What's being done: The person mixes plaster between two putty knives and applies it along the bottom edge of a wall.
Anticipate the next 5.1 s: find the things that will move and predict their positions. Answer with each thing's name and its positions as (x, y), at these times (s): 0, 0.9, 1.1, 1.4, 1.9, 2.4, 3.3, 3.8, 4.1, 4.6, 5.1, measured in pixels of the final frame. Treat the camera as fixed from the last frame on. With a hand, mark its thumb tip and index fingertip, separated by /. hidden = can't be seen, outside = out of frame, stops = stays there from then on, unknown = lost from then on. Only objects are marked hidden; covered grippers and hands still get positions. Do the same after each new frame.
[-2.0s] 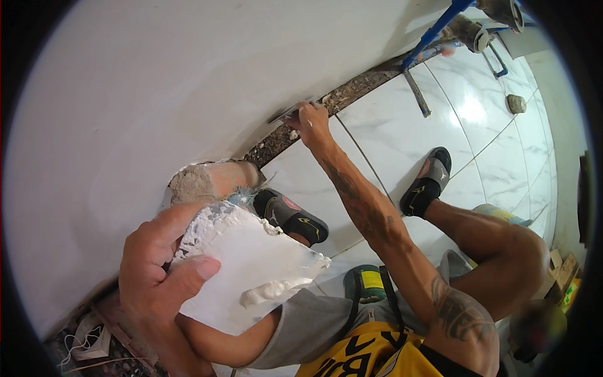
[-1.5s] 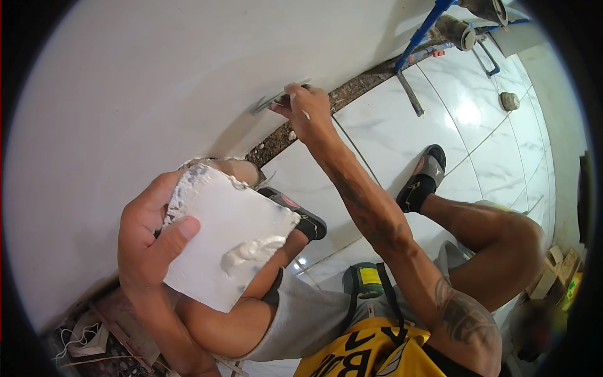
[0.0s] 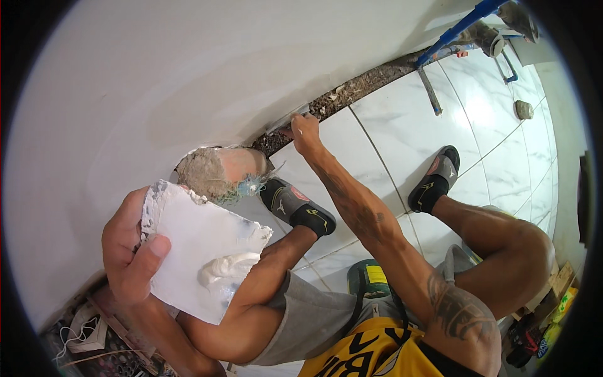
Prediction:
wide putty knife coated in white plaster: (200, 250) (202, 249) (211, 241) (214, 239) (218, 239) (210, 244) (201, 222) (196, 229) (205, 227) (222, 216) (228, 186)
steel putty knife with black grip: (287, 123) (328, 117) (329, 109) (322, 107) (319, 97) (328, 72) (295, 116) (297, 94) (336, 110) (333, 96) (347, 67)
left hand: (157, 243)/(167, 189) (165, 237)/(171, 182) (172, 228)/(178, 174) (173, 226)/(181, 171) (178, 225)/(187, 165) (175, 222)/(186, 161) (160, 197)/(170, 142) (147, 202)/(167, 136) (159, 202)/(170, 136) (176, 188)/(190, 122) (200, 133)/(225, 88)
right hand: (292, 113)/(285, 110) (339, 115)/(335, 110) (338, 108)/(333, 104) (328, 102)/(324, 100) (326, 88)/(319, 83) (343, 68)/(332, 63) (300, 106)/(293, 103) (309, 101)/(304, 95) (345, 107)/(340, 102) (340, 88)/(333, 83) (361, 59)/(350, 55)

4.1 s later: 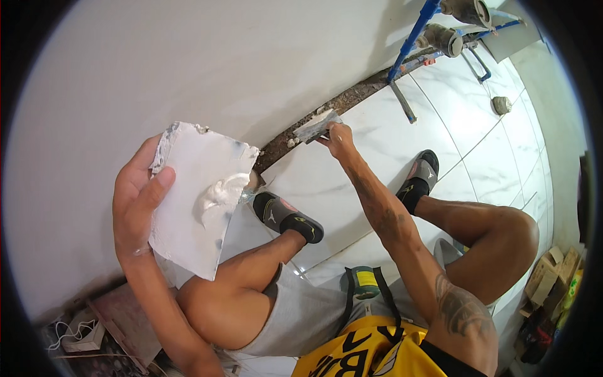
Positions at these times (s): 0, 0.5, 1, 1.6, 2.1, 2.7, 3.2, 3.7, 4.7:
wide putty knife coated in white plaster: (200, 196) (212, 186) (217, 165) (252, 105) (274, 75) (278, 2) (362, 96) (285, 146) (233, 114)
steel putty knife with black grip: (318, 127) (316, 116) (320, 87) (432, 40) (363, 127) (405, 115) (399, 131) (404, 176) (415, 88)
left hand: (170, 169)/(180, 135) (183, 158)/(194, 125) (201, 125)/(217, 103) (222, 83)/(240, 88) (255, 46)/(281, 48) outside (272, 168)/(227, 102) (235, 221)/(225, 186) (197, 139)/(189, 104)
right hand: (325, 123)/(321, 120) (321, 108)/(315, 104) (331, 79)/(322, 76) (439, 107)/(439, 44) (407, 142)/(370, 145) (439, 121)/(425, 102) (440, 133)/(412, 101) (432, 158)/(417, 140) (442, 99)/(438, 92)

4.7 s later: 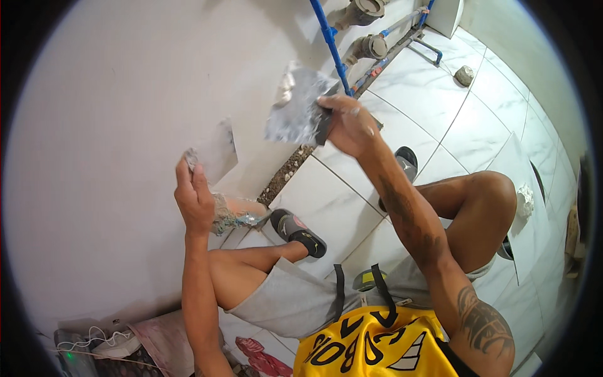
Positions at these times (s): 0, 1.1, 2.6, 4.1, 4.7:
wide putty knife coated in white plaster: (213, 155) (268, 149) (272, 138) stops
steel putty knife with black grip: (300, 106) (322, 142) (311, 136) (316, 141) (313, 141)
left hand: (197, 169)/(191, 153) (268, 140)/(268, 135) (269, 131)/(269, 124) stops
right hand: (323, 101)/(318, 99) (325, 141)/(323, 140) (312, 134)/(310, 135) (319, 140)/(317, 141) (314, 138)/(315, 139)

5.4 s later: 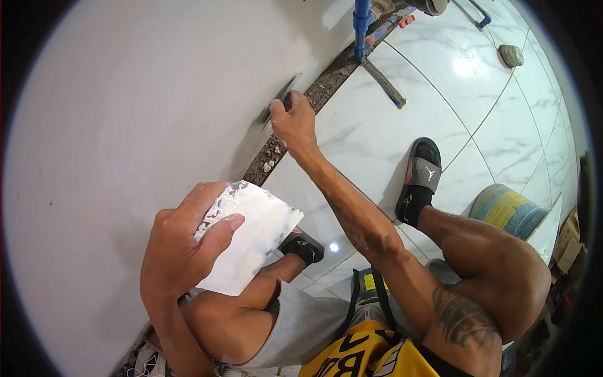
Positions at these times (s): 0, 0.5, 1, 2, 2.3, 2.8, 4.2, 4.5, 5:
wide putty knife coated in white plaster: (245, 236) (246, 241) (239, 242) (239, 249) (241, 251) (244, 246) (246, 250) (240, 253) (243, 255)
steel putty knife with black grip: (280, 100) (301, 134) (285, 134) (263, 129) (268, 127) (301, 117) (292, 138) (278, 140) (266, 132)
left hand: (233, 221)/(230, 193) (234, 228)/(231, 201) (226, 227)/(220, 201) (229, 232)/(225, 207) (231, 237)/(227, 212) (236, 231)/(231, 205) (238, 236)/(235, 212) (231, 240)/(227, 214) (233, 243)/(227, 218)
right hand: (277, 102)/(282, 99) (304, 131)/(301, 133) (288, 132)/(289, 139) (262, 126)/(262, 128) (273, 128)/(271, 130) (307, 117)/(304, 121) (295, 138)/(294, 142) (281, 139)/(281, 144) (262, 131)/(266, 135)

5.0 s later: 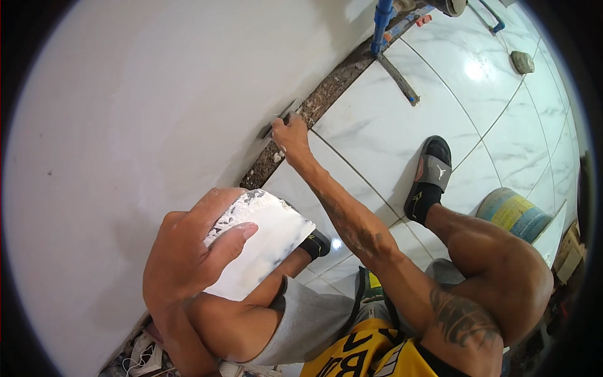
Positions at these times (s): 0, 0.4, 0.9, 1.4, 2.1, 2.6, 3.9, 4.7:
wide putty knife coated in white plaster: (257, 243) (266, 259) (289, 274) (294, 277) (300, 279) (302, 275) (306, 271) (298, 283)
steel putty knife with black grip: (280, 121) (281, 141) (274, 149) (262, 148) (307, 122) (307, 110) (332, 89) (311, 76)
left hand: (247, 230)/(241, 203) (245, 250)/(248, 216) (280, 284)/(282, 254) (284, 286)/(286, 258) (292, 286)/(291, 254) (287, 284)/(289, 253) (288, 284)/(291, 249) (283, 294)/(286, 263)
right hand: (276, 119)/(279, 124) (282, 143)/(280, 139) (276, 152)/(275, 149) (258, 148)/(263, 150) (313, 124)/(309, 125) (310, 108)/(309, 113) (335, 90)/(335, 96) (315, 70)/(312, 78)

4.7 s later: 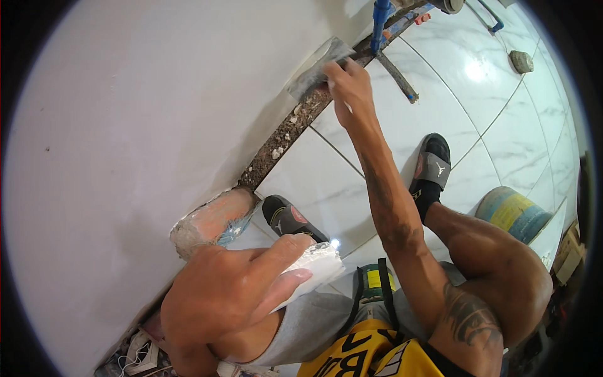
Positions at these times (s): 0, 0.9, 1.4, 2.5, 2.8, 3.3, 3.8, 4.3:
steel putty knife with black grip: (320, 71) (311, 111) (283, 111) (320, 101) (306, 96) (323, 102) (310, 84) (321, 119)
left hand: (287, 283)/(292, 251) (304, 275)/(301, 243) (296, 280)/(296, 249) (305, 276)/(305, 244) (303, 279)/(300, 247) (301, 278)/(301, 248) (304, 282)/(306, 250) (308, 281)/(310, 248)
right hand: (324, 64)/(321, 72) (312, 109)/(313, 113) (279, 112)/(283, 114) (323, 99)/(321, 103) (308, 89)/(305, 93) (327, 97)/(328, 107) (309, 79)/(310, 82) (328, 117)/(325, 119)

